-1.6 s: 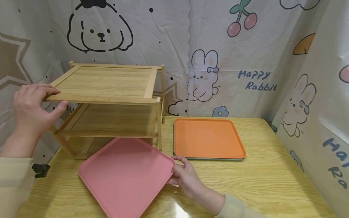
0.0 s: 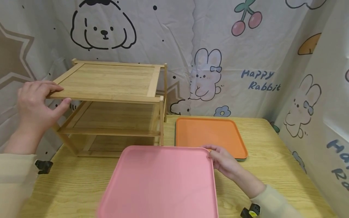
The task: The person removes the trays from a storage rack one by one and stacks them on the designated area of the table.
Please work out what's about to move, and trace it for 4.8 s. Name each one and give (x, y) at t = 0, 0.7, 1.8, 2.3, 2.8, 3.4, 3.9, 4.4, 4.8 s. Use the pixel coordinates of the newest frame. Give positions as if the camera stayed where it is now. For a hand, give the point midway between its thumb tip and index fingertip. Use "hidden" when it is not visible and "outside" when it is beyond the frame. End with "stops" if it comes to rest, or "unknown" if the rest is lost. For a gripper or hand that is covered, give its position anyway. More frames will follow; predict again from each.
pink plastic tray: (162, 183) (186, 180) (220, 157) (217, 146) (214, 142) (210, 137) stops
right hand: (202, 151) (221, 144) (255, 133) (249, 128) (245, 124) (242, 123) (240, 125) (242, 125) (239, 126)

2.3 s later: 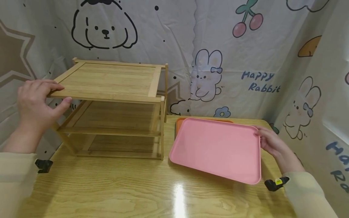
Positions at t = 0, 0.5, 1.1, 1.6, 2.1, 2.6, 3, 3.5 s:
pink plastic tray: (217, 147) (214, 142) (210, 138) (211, 137) (214, 138) (212, 138) (211, 138) hidden
right hand: (249, 129) (244, 125) (242, 124) (239, 126) (242, 126) (238, 127) (237, 128) unknown

